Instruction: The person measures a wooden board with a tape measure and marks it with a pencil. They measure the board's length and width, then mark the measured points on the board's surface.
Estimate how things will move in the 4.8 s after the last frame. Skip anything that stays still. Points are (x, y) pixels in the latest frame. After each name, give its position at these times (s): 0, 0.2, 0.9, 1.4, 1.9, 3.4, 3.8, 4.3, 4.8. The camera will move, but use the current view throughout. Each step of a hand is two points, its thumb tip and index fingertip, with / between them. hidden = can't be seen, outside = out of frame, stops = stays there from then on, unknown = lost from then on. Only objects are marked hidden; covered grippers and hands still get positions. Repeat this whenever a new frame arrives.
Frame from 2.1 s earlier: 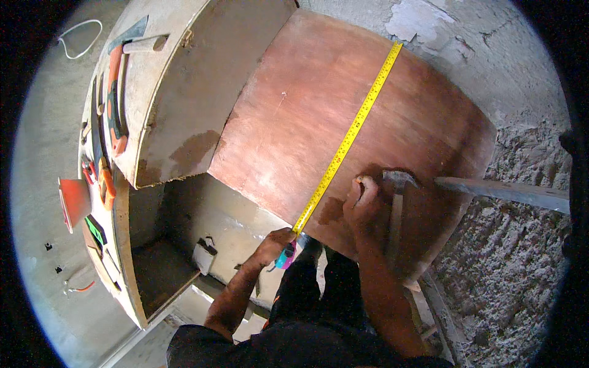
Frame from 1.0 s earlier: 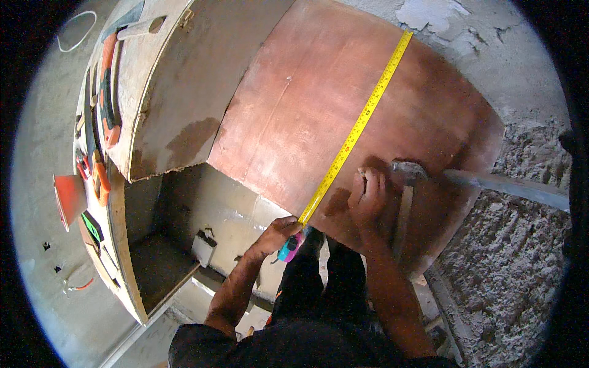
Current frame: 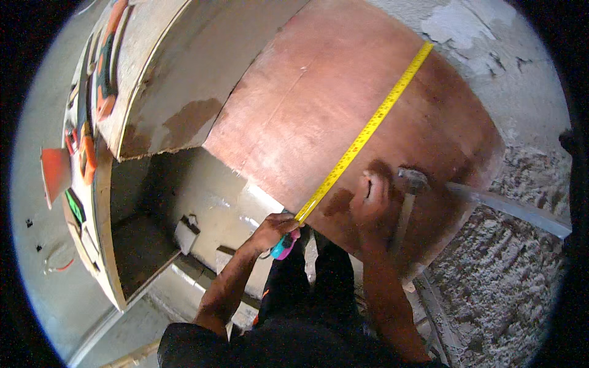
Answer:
short orange pencil: (369, 181) (368, 181) (368, 181) (370, 181) (374, 180) (385, 171) (393, 110) (389, 111) (390, 115)
right hand: (366, 178)/(368, 175) (365, 177)/(367, 172) (364, 178)/(367, 174) (364, 178)/(367, 173) (368, 177)/(372, 171) (375, 170)/(374, 167) (386, 112)/(386, 109) (382, 114)/(381, 110) (384, 117)/(382, 112)

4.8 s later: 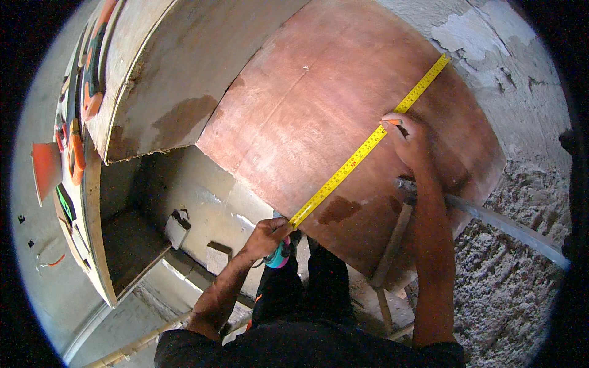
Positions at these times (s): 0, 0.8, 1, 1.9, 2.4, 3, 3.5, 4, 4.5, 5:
teal and pink tape measure with yellow blade: (277, 256) (279, 256) (278, 256) (281, 258) (283, 258) (281, 255) (281, 256) (278, 259) (294, 256) (319, 221)
short orange pencil: (393, 122) (394, 123) (394, 124) (395, 124) (391, 122) (424, 118) (426, 120) (416, 121) (409, 120) (406, 120)
left hand: (290, 227)/(290, 234) (291, 227)/(292, 235) (291, 227)/(291, 235) (294, 229)/(293, 238) (295, 231)/(294, 239) (293, 230)/(292, 240) (292, 230)/(292, 238) (287, 233)/(292, 240) (309, 223)/(311, 215) (331, 179)/(331, 172)
right hand: (387, 124)/(386, 119) (386, 125)/(385, 120) (387, 125)/(385, 120) (386, 125)/(385, 120) (385, 124)/(384, 119) (411, 114)/(407, 110) (418, 112)/(410, 106) (406, 109)/(412, 108) (395, 109)/(404, 112) (394, 107)/(401, 112)

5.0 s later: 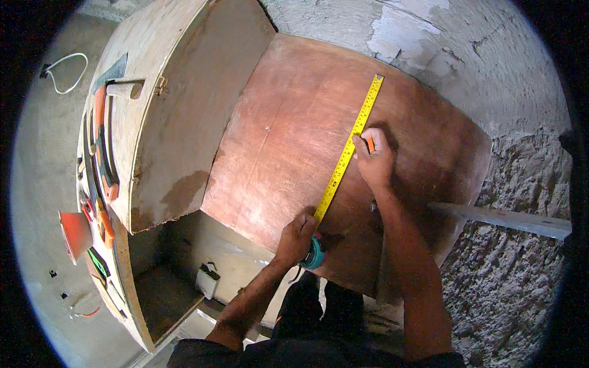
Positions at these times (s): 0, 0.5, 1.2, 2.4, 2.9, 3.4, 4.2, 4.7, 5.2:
teal and pink tape measure with yellow blade: (312, 256) (305, 266) (305, 266) (311, 262) (314, 262) stops
short orange pencil: (371, 144) (373, 142) (372, 142) (368, 144) (381, 135) (382, 84) (386, 89) stops
left hand: (314, 218)/(316, 211) (309, 232)/(310, 226) (310, 233)/(311, 237) (313, 228)/(311, 224) (313, 228)/(311, 229) (313, 226)/(313, 233) stops
right hand: (356, 137)/(363, 139) (357, 136)/(367, 135) (360, 137)/(368, 133) (354, 138)/(364, 134) (368, 129)/(377, 124) (375, 83)/(375, 78) (381, 91)/(379, 86) stops

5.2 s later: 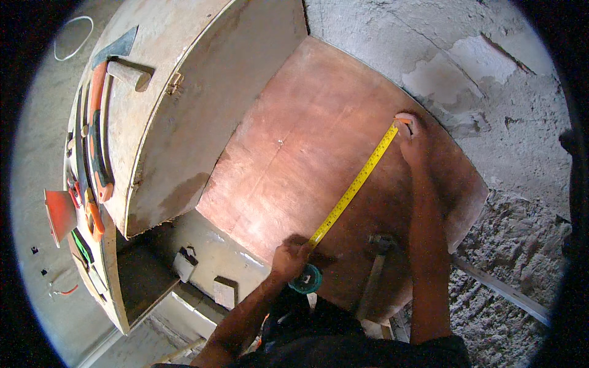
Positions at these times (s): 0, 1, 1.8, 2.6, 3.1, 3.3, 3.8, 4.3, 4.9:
teal and pink tape measure with yellow blade: (306, 279) (305, 278) (295, 279) (276, 293) (276, 291) (277, 290) (283, 285) stops
short orange pencil: (405, 121) (373, 181) hidden (372, 167) (373, 165) (373, 165) (367, 176) (320, 231) (318, 235)
left hand: (309, 242)/(308, 249) (308, 242)/(307, 245) (306, 250)/(305, 253) (286, 269)/(287, 279) (287, 267)/(286, 275) (287, 267)/(286, 274) (291, 268)/(289, 267) stops
right hand: (398, 126)/(400, 118) (360, 178)/(365, 167) (359, 176)/(361, 169) (364, 171)/(367, 164) (363, 171)/(366, 162) (364, 171)/(367, 161) (361, 176)/(360, 161) (311, 233)/(312, 230) (310, 238)/(312, 233)

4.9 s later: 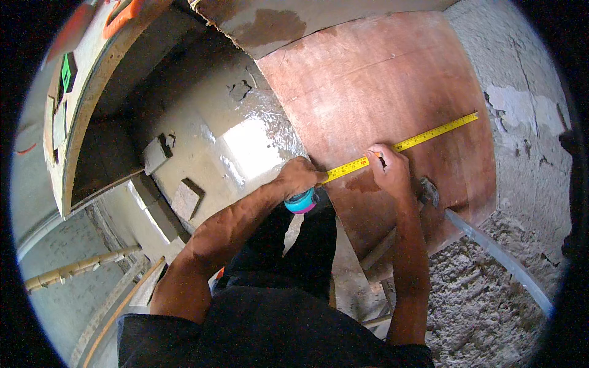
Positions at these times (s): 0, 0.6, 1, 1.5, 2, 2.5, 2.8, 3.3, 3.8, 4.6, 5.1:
teal and pink tape measure with yellow blade: (301, 201) (302, 201) (301, 201) (304, 201) (305, 201) (306, 201) (287, 206) (383, 218) (408, 260) (264, 316) (247, 303)
short orange pencil: (378, 155) (377, 155) (378, 154) (378, 153) (379, 152) (381, 154) (387, 192) hidden hidden hidden hidden
left hand: (325, 181)/(315, 184) (326, 180)/(315, 185) (326, 177)/(316, 185) (328, 179)/(317, 185) (328, 179)/(322, 184) (328, 178)/(319, 185) (312, 187)/(307, 196) (389, 190)/(387, 190) (449, 195)/(446, 189) (444, 70)/(440, 74) (412, 92)/(408, 94)
right hand: (370, 154)/(372, 150) (370, 153)/(372, 149) (369, 153)/(371, 148) (370, 153)/(372, 149) (372, 152)/(374, 149) (375, 154)/(376, 151) (398, 189)/(392, 182) (387, 222)/(403, 195) (379, 258)/(392, 237) (257, 292)/(262, 289) (258, 296)/(260, 289)

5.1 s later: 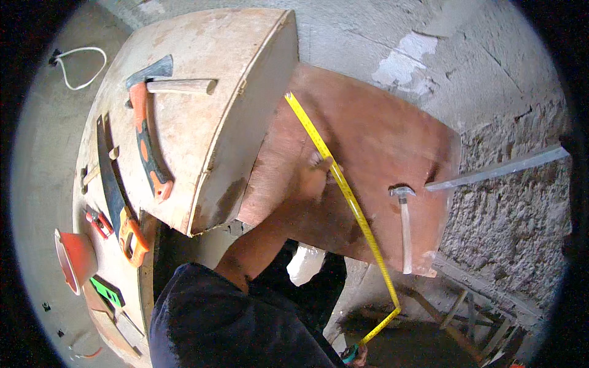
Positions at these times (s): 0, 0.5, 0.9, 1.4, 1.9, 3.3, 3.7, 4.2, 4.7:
teal and pink tape measure with yellow blade: (350, 354) (376, 335) (396, 318) (402, 316) (377, 339) (382, 323) (377, 323) stops
left hand: (332, 157)/(331, 158) (332, 149)/(335, 152) (322, 139)/(327, 144) (302, 135)/(297, 131) (297, 135)/(298, 128) (300, 135)/(301, 125) (304, 143)/(297, 129) (302, 143)/(299, 126) (301, 133)/(298, 129)
right hand: (361, 347)/(359, 342) (381, 325)/(385, 319) (398, 305)/(399, 299) (398, 304)/(400, 301) (383, 323)/(385, 319) (389, 309)/(392, 309) (385, 309)/(389, 308) stops

